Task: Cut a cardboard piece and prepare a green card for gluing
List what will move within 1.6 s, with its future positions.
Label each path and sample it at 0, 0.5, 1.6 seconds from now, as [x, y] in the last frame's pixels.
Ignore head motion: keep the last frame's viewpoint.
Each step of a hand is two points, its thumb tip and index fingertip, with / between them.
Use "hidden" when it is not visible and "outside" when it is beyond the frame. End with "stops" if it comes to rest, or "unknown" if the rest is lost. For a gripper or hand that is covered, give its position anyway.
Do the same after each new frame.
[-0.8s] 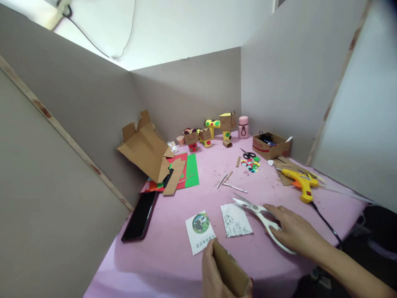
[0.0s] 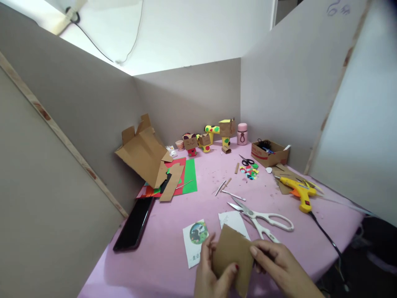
green printed card with brown cardboard back: [233, 257] [229, 251] [200, 238]
left hand: [236, 265]/[219, 237] [216, 245]/[216, 249] [239, 269]/[242, 270]
right hand: [246, 248]/[253, 270] [247, 242]/[249, 262] [256, 244]/[260, 264]

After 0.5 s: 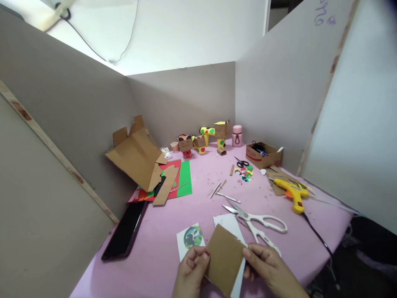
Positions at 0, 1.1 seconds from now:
green printed card with brown cardboard back: [224, 258] [194, 245]
left hand: [211, 252]/[210, 256] [234, 277]/[237, 278]
right hand: [242, 248]/[244, 269] [251, 250]/[255, 271]

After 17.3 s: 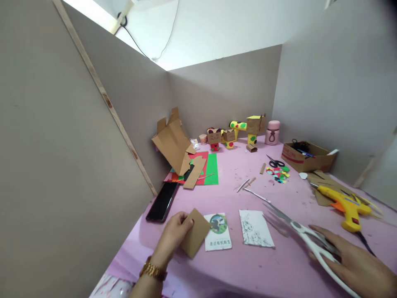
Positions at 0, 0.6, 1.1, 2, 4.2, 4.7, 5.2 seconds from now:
large white-handled scissors: [299, 229] [305, 215] [297, 216] stops
green printed card with brown cardboard back: [195, 232] [190, 231] [263, 242] [257, 249] [252, 204] stops
brown cardboard piece with white printed side: hidden [202, 241] [220, 240] [256, 239] hidden hidden [210, 201]
left hand: [195, 221]/[193, 224] [195, 224]/[192, 221] [252, 246]/[261, 243] [245, 251]/[238, 234] unknown
right hand: [313, 247]/[307, 227] [312, 230]/[311, 218] [283, 243]/[273, 223] [273, 256]/[269, 234] [262, 209]/[255, 209] [261, 204]/[255, 206] [261, 205]/[254, 205]

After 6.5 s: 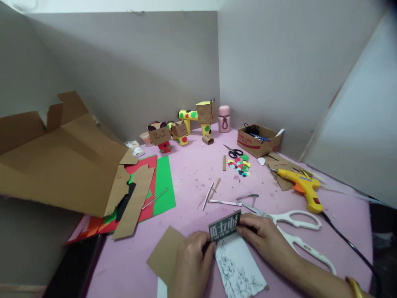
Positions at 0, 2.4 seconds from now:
green printed card with brown cardboard back: [225, 227] [205, 216]
left hand: [210, 242]/[214, 252] [206, 233]/[211, 235]
right hand: [237, 228]/[230, 233] [314, 191]/[319, 191]

